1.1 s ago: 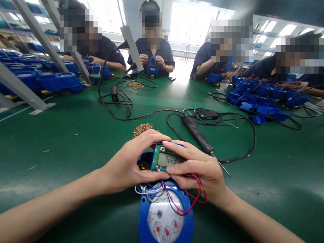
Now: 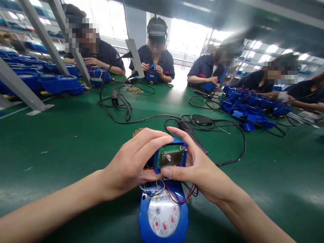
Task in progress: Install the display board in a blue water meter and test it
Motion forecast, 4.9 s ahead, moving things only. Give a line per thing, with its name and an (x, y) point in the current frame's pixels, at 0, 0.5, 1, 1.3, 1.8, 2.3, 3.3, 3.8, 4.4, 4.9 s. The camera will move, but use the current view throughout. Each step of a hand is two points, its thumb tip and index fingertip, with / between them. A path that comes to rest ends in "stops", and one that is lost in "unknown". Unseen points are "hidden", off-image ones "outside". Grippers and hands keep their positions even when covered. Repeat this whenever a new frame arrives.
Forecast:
green LCD display board in blue holder: (171, 157) (176, 160) (160, 147) (161, 148) (163, 154) (164, 153) (160, 151) (158, 153) (157, 153) (160, 154)
left hand: (168, 163)/(171, 140) (172, 172)/(177, 145) (159, 153)/(158, 131) (157, 154)/(161, 133) (156, 161)/(168, 134) (159, 161)/(162, 136) (161, 160)/(159, 134) (159, 164)/(155, 137) (158, 161)/(155, 135) (161, 162)/(163, 136)
right hand: (163, 175)/(168, 128) (162, 183)/(168, 132) (183, 156)/(184, 145) (180, 148)/(183, 157) (184, 152)/(184, 160) (188, 167)/(190, 177) (181, 152)/(184, 153) (181, 159)/(184, 157) (183, 152)/(174, 154) (174, 153)/(176, 156)

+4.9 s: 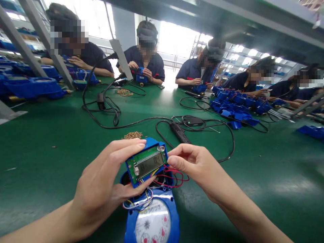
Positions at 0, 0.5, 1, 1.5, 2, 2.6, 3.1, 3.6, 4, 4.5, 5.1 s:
green LCD display board in blue holder: (147, 163) (146, 163) (144, 163) (144, 161) (145, 160) (144, 159) (146, 160) (142, 153) (142, 153) (139, 154) (142, 153)
left hand: (150, 171)/(148, 143) (147, 171)/(146, 143) (145, 170)/(142, 144) (145, 171)/(140, 143) unknown
right hand: (161, 161)/(165, 162) (161, 170)/(161, 161) (164, 166)/(164, 157) (158, 173)/(163, 158) (169, 161)/(163, 158) (171, 146)/(161, 157) (154, 173)/(165, 159) (155, 177)/(163, 152) (130, 203)/(141, 195) (158, 176)/(160, 177) (129, 189)/(141, 168)

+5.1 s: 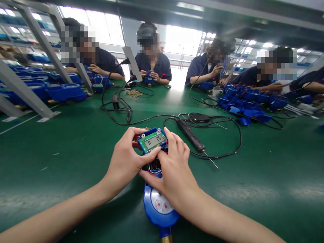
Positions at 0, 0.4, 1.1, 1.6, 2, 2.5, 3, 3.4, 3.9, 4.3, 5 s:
green LCD display board in blue holder: (153, 141) (151, 145) (152, 147) (154, 150) (154, 149) (155, 149) (156, 155) (159, 163) (162, 158) (162, 157) (161, 155)
blue water meter: (160, 189) (162, 187) (163, 185) (163, 185) (163, 185) (162, 187) (163, 181) (163, 174) (163, 182) (162, 185) (160, 185)
left hand: (159, 146)/(148, 133) (156, 151)/(147, 137) (156, 153)/(148, 138) (157, 157)/(153, 138) (158, 156)/(152, 137) (159, 157)/(154, 137) (154, 164)/(152, 143) (159, 173)/(156, 149) (160, 167)/(163, 146) (162, 167)/(162, 146) (162, 167)/(159, 145)
right hand: (144, 169)/(153, 154) (159, 156)/(156, 160) (170, 154)/(164, 157) (183, 171)/(170, 168) (171, 161)/(169, 159) (167, 158)/(170, 160) (173, 162)/(174, 170) (173, 170)/(164, 165) (175, 171)/(173, 176) (198, 167)/(191, 163) (172, 162)/(179, 159)

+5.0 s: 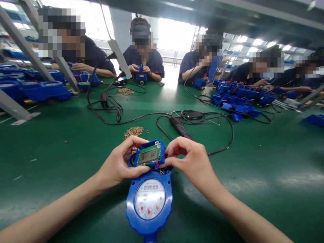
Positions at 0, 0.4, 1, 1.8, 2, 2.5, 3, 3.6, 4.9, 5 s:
green LCD display board in blue holder: (149, 155) (150, 157) (150, 159) (148, 160) (147, 161) (148, 161) (146, 162) (147, 162) (151, 159) (152, 159)
blue water meter: (149, 187) (153, 188) (154, 188) (155, 188) (155, 189) (154, 188) (153, 187) (155, 189) (159, 186) (159, 186)
left hand: (151, 167)/(148, 144) (152, 168)/(148, 146) (153, 170)/(147, 148) (151, 168)/(144, 150) (151, 169)/(144, 150) (150, 169)/(144, 150) (148, 170)/(142, 150) (150, 168)/(144, 151) (153, 166)/(148, 148) (154, 167)/(148, 148)
right hand: (161, 162)/(168, 158) (169, 156)/(165, 155) (164, 176)/(168, 157) (166, 158)/(163, 158) (170, 160)/(164, 158) (167, 156)/(168, 163) (166, 161)/(163, 163) (159, 155)/(158, 156) (169, 160)/(169, 158) (171, 158)/(170, 158)

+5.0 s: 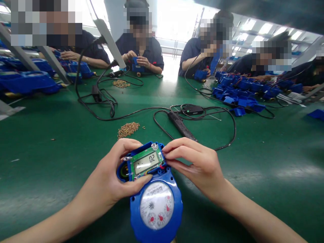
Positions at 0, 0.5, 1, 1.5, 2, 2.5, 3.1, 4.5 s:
blue water meter: (154, 193) (154, 193) (154, 193) (154, 186) (154, 190) (151, 196) stops
left hand: (148, 170)/(142, 149) (148, 170)/(142, 148) (150, 169)/(145, 149) (147, 170)/(142, 149) (151, 170)/(147, 149) (151, 170)/(146, 148) (151, 173)/(144, 148) (156, 172)/(148, 148)
right hand: (167, 162)/(166, 162) (165, 168)/(165, 162) (167, 163)/(163, 163) (163, 170)/(163, 153) (165, 165)/(155, 145) (161, 176)/(148, 145) (155, 171)/(138, 151) (172, 172)/(169, 165)

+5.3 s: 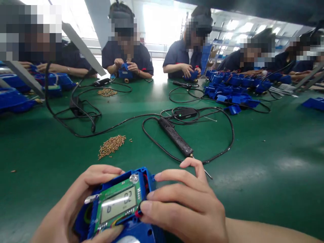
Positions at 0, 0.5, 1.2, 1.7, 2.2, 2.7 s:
green LCD display board in blue holder: (117, 205) (126, 191) (128, 198) stops
blue water meter: (124, 226) (138, 193) (127, 236) outside outside outside
right hand: (150, 213)/(144, 214) (149, 198)/(152, 200) (146, 210)/(152, 201) (146, 226)/(131, 198) (143, 215)/(125, 212) (145, 213)/(124, 220)

